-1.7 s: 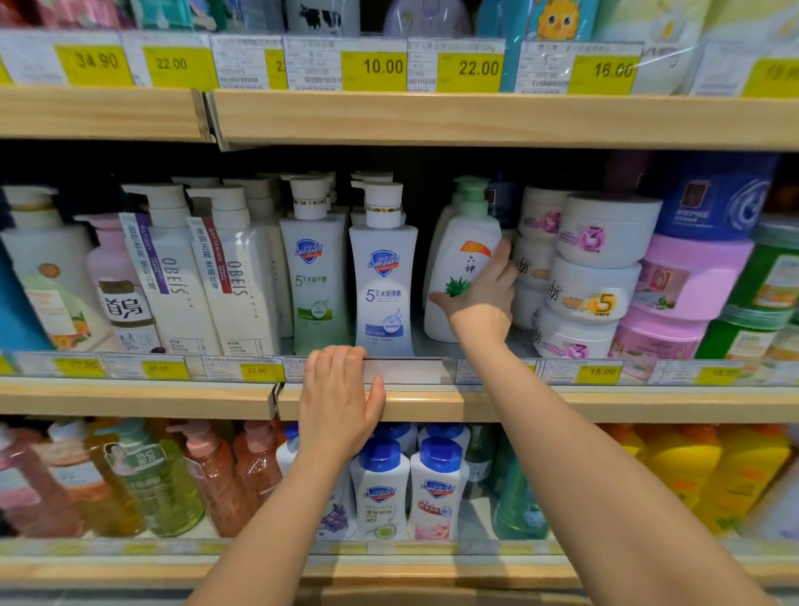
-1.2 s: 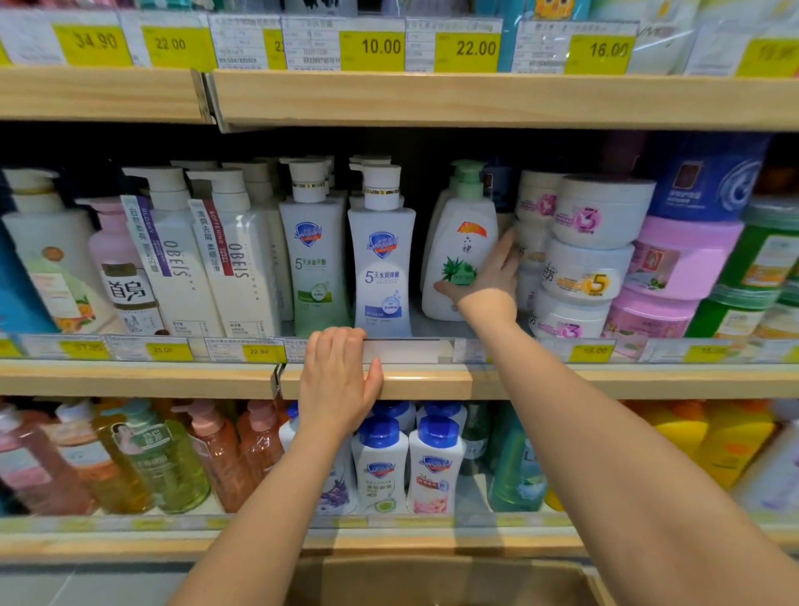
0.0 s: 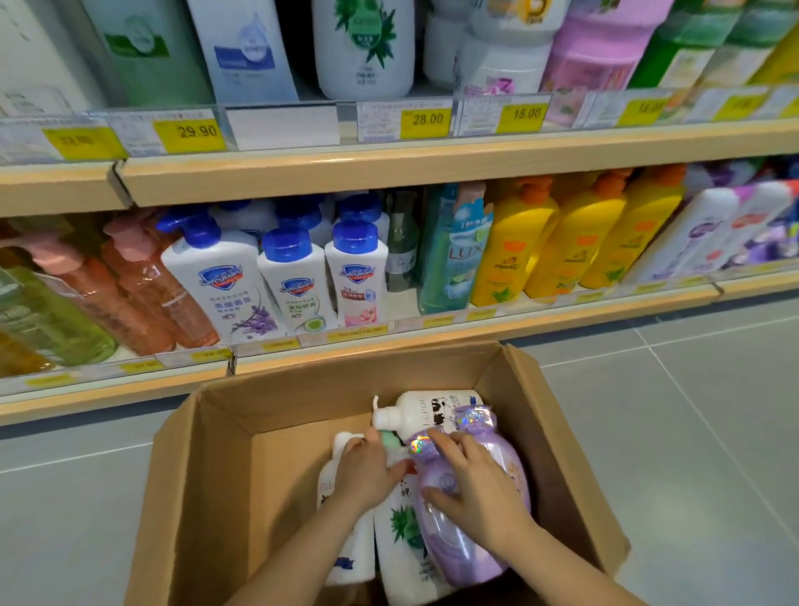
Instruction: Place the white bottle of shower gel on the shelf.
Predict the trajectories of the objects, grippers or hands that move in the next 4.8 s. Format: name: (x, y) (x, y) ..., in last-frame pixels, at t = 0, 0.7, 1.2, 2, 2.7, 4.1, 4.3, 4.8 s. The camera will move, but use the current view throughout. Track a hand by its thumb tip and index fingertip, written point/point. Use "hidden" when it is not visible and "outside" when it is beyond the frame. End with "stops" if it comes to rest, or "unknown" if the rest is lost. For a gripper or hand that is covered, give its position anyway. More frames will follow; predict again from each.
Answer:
white shower gel bottle with green pump: (404, 531) (384, 534) (356, 444) (404, 288) (439, 67) (365, 9) outside outside
purple shower gel bottle: (449, 525) (460, 555) (421, 573) stops
left hand: (414, 460)/(379, 435) (387, 487)/(356, 442) (368, 413)/(357, 364) (430, 339)/(382, 260) (242, 100)/(191, 59) (249, 139)/(213, 134) (246, 141)/(207, 135) (321, 316)/(287, 257)
right hand: (423, 491)/(429, 429) (407, 510)/(417, 426) (371, 477)/(371, 416) (417, 280)/(425, 225) (449, 32)/outside (350, 60)/(411, 62) (348, 58)/(405, 57) (412, 209)/(453, 123)

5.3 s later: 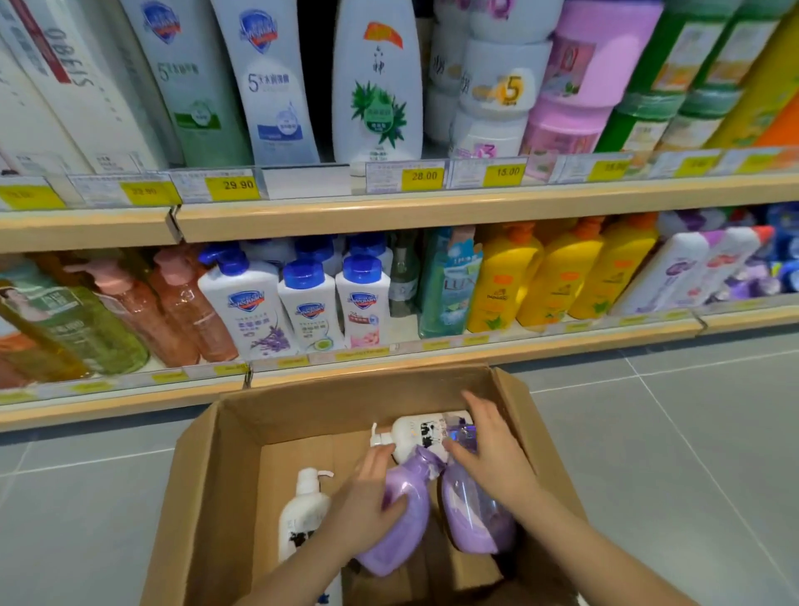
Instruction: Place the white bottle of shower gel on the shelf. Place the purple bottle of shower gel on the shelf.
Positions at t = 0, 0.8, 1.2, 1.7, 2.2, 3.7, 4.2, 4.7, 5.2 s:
purple shower gel bottle: (397, 515) (400, 452) (402, 376) (400, 204) (401, 122) outside outside outside outside
left hand: (406, 496)/(395, 445) (414, 491)/(391, 422) (426, 416)/(386, 321) (422, 279)/(359, 169) (384, 198)/(387, 122) outside outside outside outside
right hand: (445, 440)/(462, 391) (411, 451)/(424, 416) (401, 338)/(414, 314) (382, 151)/(425, 146) (409, 30)/(454, 17) outside outside outside outside

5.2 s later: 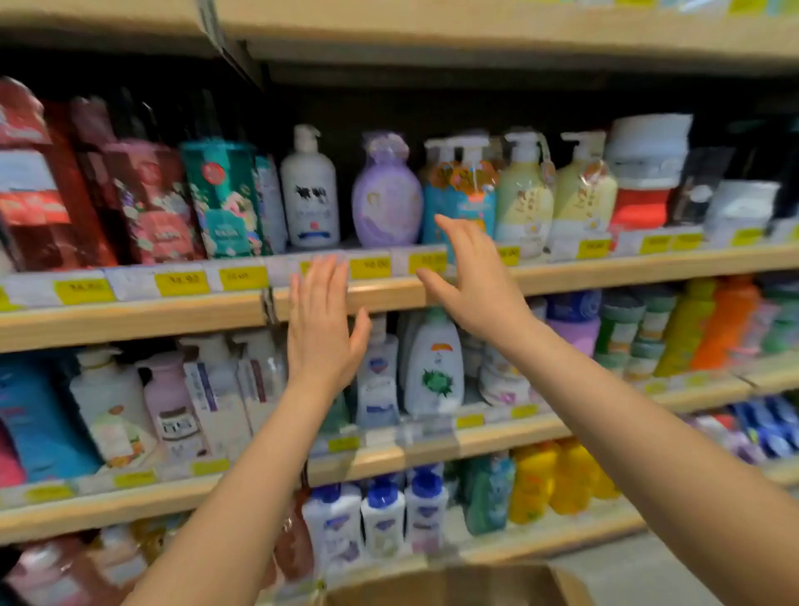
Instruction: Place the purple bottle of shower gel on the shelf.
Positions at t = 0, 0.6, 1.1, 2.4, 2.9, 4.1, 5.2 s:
purple shower gel bottle in shiny wrap: outside outside outside (518, 450) (473, 231) (387, 195) (391, 193)
left hand: (360, 307)/(342, 264) outside/(551, 582) outside (510, 467)/(496, 399) (353, 251)/(332, 248) (347, 261)/(321, 266) (362, 340)/(337, 290)
right hand: (420, 266)/(440, 216) outside/(619, 597) outside (516, 449)/(516, 409) (474, 228)/(471, 190) (377, 228)/(411, 180) (434, 335)/(441, 287)

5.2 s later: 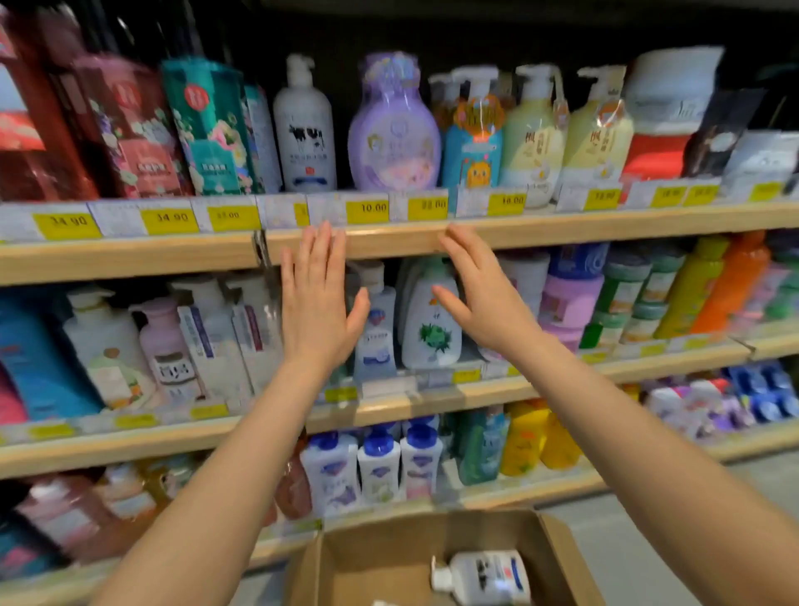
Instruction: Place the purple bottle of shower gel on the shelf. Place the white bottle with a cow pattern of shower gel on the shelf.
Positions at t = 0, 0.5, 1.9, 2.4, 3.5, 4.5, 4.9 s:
white cow-pattern pump bottle: hidden outside outside (368, 526) (333, 166) (316, 116) (318, 114)
left hand: (360, 286)/(335, 233) (344, 535)/(330, 498) outside/(324, 577) (391, 552)/(339, 482) (386, 221)/(261, 101) (353, 160)/(289, 135) (346, 159)/(290, 81)
right hand: (435, 284)/(444, 234) (417, 509)/(417, 465) outside (363, 531)/(371, 470) (400, 196)/(397, 164) (427, 201)/(426, 176) (423, 195)/(425, 179)

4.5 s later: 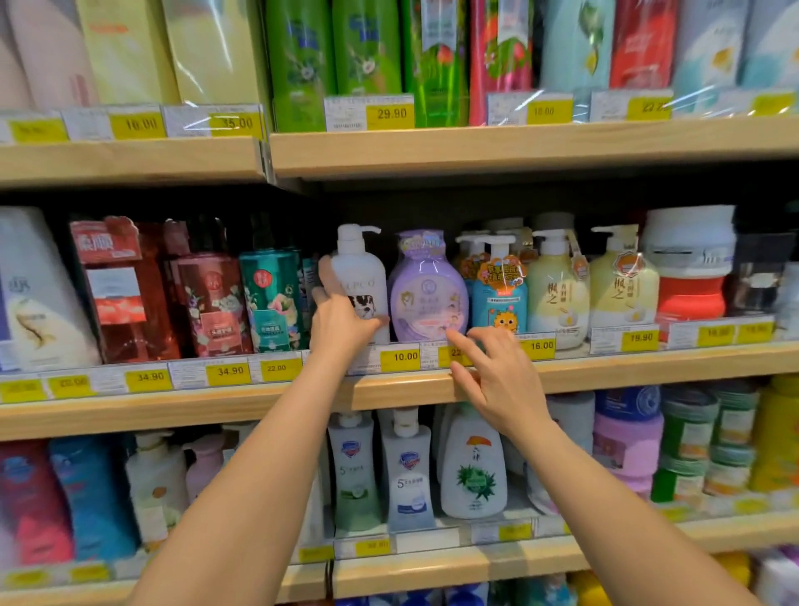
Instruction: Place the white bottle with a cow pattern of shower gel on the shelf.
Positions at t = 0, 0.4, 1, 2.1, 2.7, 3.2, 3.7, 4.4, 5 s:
white cow-pattern pump bottle: outside outside outside outside outside outside outside (501, 474) (430, 442)
left hand: (390, 317)/(337, 297) (385, 313)/(341, 257) (374, 315)/(330, 257) outside outside outside outside (485, 520)/(452, 429) (437, 509)/(419, 435)
right hand: (456, 358)/(456, 332) (453, 352)/(455, 334) (455, 355)/(456, 337) outside outside outside outside (496, 509)/(520, 472) (429, 462)/(441, 414)

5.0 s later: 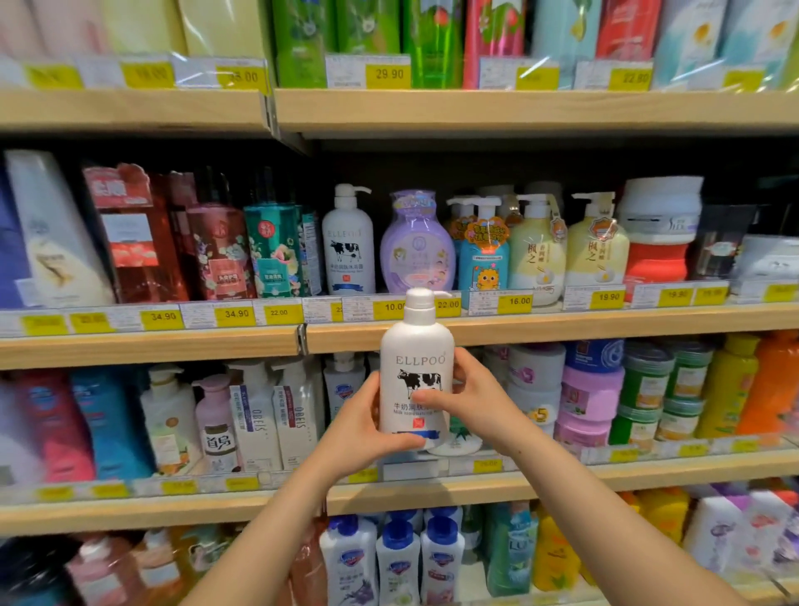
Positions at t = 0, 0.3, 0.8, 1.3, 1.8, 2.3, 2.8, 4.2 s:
white cow-pattern pump bottle: (416, 375) (391, 277) (342, 234) (341, 248) (343, 251) (348, 236) (349, 237) (346, 251)
left hand: (419, 429)/(407, 370) (285, 317)/(258, 288) (286, 325)/(263, 304) (287, 325)/(263, 304) (289, 323)/(260, 299) (377, 267)/(356, 212) (373, 269)/(355, 210) (364, 467)/(342, 435)
right hand: (414, 391)/(426, 354) (387, 299)/(406, 259) (340, 254)/(367, 221) (341, 269)/(361, 258) (381, 273)/(407, 229) (405, 270)/(434, 218) (393, 269)/(439, 223) (390, 457)/(416, 417)

